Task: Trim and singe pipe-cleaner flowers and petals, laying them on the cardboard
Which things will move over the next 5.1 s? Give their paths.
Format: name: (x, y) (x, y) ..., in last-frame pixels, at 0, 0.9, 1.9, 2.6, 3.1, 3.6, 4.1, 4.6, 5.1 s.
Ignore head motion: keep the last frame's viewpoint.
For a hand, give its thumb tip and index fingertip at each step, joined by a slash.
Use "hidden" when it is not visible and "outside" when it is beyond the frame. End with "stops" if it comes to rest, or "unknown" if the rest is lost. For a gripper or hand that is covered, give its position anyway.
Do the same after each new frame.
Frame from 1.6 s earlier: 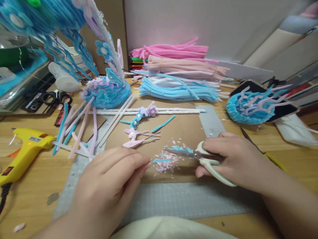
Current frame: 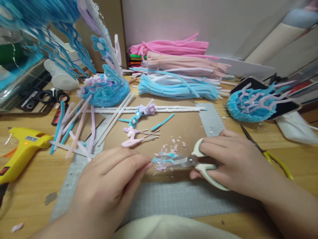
white-handled scissors: (194, 161) (200, 151) (191, 155) (191, 150) (192, 161) (191, 164) (192, 167) (195, 163) (191, 166)
blue pipe-cleaner petal: (153, 161) (153, 159) (133, 137) stops
blue pipe-cleaner petal: (162, 123) (162, 123) (171, 120) (157, 158) (158, 162) (159, 164) (158, 164) (152, 160) (155, 164)
left hand: (143, 163)/(150, 164) (141, 160)/(148, 161) (164, 122)/(160, 112) (143, 155)/(143, 161) (146, 169)/(147, 174) (144, 171)/(146, 177) (140, 168)/(145, 172) (138, 166)/(140, 162) (144, 168)/(146, 171)
right hand: (190, 169)/(209, 164) (194, 164)/(215, 162) (193, 166)/(203, 160) (193, 160)/(202, 151) (192, 169)/(206, 162) (190, 174)/(205, 166) (188, 182)/(204, 172) (189, 177)/(207, 170) (187, 178)/(205, 168)

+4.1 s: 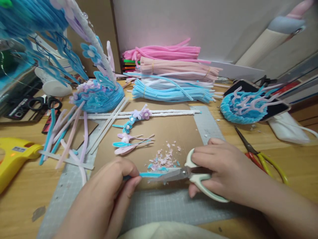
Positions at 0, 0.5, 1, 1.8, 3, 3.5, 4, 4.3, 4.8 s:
white-handled scissors: (187, 173) (190, 169) (186, 171) (187, 173) (187, 173) (188, 175) (193, 164) (198, 154) (194, 162)
blue pipe-cleaner petal: (148, 175) (142, 171) (145, 175) (146, 175) (145, 177) (146, 179) (148, 179) (148, 175) (143, 171)
left hand: (133, 178)/(138, 182) (131, 175)/(134, 171) (137, 178)/(139, 180) (136, 178)/(137, 182) (138, 179)/(142, 179) (137, 181)/(142, 181) (139, 179)/(144, 185) (135, 178)/(141, 181) (131, 178)/(137, 176)
right hand: (183, 189)/(199, 177) (184, 184)/(202, 175) (182, 185)/(201, 174) (182, 188)/(198, 178) (187, 178)/(201, 176) (189, 175)/(200, 180) (187, 177)/(207, 176) (191, 170)/(209, 162) (193, 175)/(209, 167)

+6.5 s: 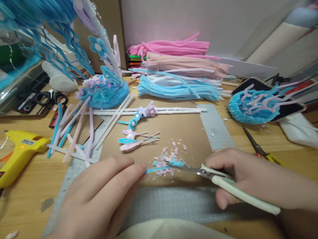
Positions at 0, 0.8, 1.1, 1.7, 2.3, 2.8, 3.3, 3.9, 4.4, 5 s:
white-handled scissors: (207, 173) (200, 162) (199, 162) (198, 161) (197, 162) (195, 165) (196, 166) (198, 166) (199, 162) (198, 160)
blue pipe-cleaner petal: (151, 171) (143, 165) (144, 166) (148, 168) (148, 169) (150, 171) (149, 170) (147, 169) stops
left hand: (126, 180)/(140, 171) (145, 166)/(143, 161) (139, 168)/(140, 169) (135, 173)/(140, 172) (138, 171)/(143, 170) (138, 174)/(143, 174) (136, 174)/(142, 172) (135, 172)/(139, 169) (139, 171)/(143, 171) (145, 169)/(145, 170)
right hand: (211, 207)/(222, 193) (194, 180)/(217, 172) (193, 176)/(213, 165) (193, 171)/(211, 162) (192, 170)/(211, 162) (192, 171)/(210, 165) (193, 172)/(212, 169) (195, 169)/(212, 172) (194, 170)/(215, 171) (195, 161)/(213, 161)

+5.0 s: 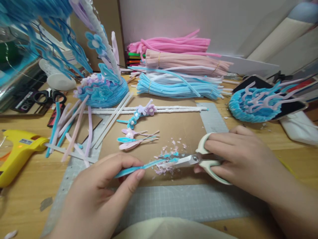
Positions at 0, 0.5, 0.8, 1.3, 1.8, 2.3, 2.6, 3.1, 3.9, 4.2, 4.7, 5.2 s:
white-handled scissors: (197, 159) (198, 158) (199, 162) (194, 165) (193, 166) (196, 164) (195, 165) (194, 162) (192, 170) (192, 171) stops
blue pipe-cleaner petal: (145, 167) (143, 163) (148, 166) (147, 170) (146, 169) (145, 164) (146, 164) (146, 163) (152, 174) stops
left hand: (144, 168)/(144, 170) (127, 170)/(139, 160) (129, 172)/(142, 167) (140, 170)/(142, 170) (140, 170)/(138, 173) (137, 168)/(137, 168) (139, 166)/(138, 168) (141, 165)/(140, 169) (146, 174)/(150, 179) (144, 175)/(149, 179) stops
right hand: (195, 160)/(213, 160) (198, 159)/(214, 160) (197, 171)/(211, 166) (192, 168)/(211, 166) (193, 166)/(210, 169) (193, 170)/(213, 169) (195, 170)/(211, 171) (192, 169)/(211, 167) (190, 177)/(208, 173) (190, 180)/(209, 175) (189, 187)/(209, 179) (188, 187)/(208, 178)

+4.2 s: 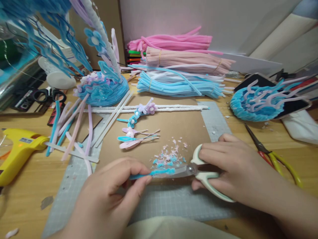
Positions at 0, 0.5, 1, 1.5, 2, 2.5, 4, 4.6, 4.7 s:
white-handled scissors: (193, 170) (193, 171) (192, 172) (193, 173) (194, 172) (195, 172) (206, 160) (204, 162) (204, 163)
blue pipe-cleaner petal: (153, 173) (151, 173) (151, 173) (150, 173) (151, 174) (150, 173) (145, 165) stops
left hand: (145, 174)/(150, 178) (143, 175)/(148, 178) (144, 174)/(147, 178) (143, 174)/(147, 178) (144, 173)/(148, 177) (141, 175)/(147, 179) (137, 169)/(138, 174) (140, 162)/(140, 170) (139, 163)/(139, 170)
right hand: (191, 179)/(210, 174) (190, 186)/(210, 178) (189, 186)/(209, 177) (188, 183)/(208, 179) (192, 179)/(207, 180) (190, 182)/(208, 181) (203, 168)/(219, 165) (205, 165)/(218, 168) (206, 164)/(218, 169)

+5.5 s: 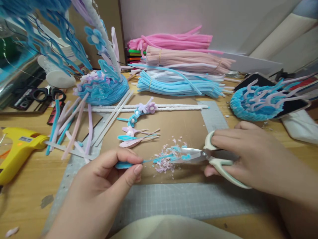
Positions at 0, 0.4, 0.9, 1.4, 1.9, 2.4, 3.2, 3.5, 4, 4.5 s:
white-handled scissors: (206, 155) (201, 158) (200, 162) (202, 165) (201, 159) (199, 159) (199, 157) (201, 160) (201, 161) (201, 162)
blue pipe-cleaner petal: (144, 162) (147, 167) (149, 169) (148, 169) (145, 162) (147, 164) (147, 164) (146, 162) stops
left hand: (140, 164)/(140, 166) (142, 166)/(145, 171) (143, 170)/(147, 176) (144, 168)/(146, 175) (140, 159)/(138, 159) (142, 165)/(139, 167) (144, 163)/(139, 164) (143, 163)/(137, 165) (140, 160)/(135, 159) (140, 161)/(137, 160)
right hand: (201, 168)/(218, 158) (199, 170)/(214, 161) (197, 174)/(212, 165) (199, 174)/(212, 169) (200, 164)/(218, 161) (197, 168)/(215, 161) (195, 165)/(215, 160) (195, 170)/(216, 163) (196, 169)/(218, 166) (196, 173)/(217, 168)

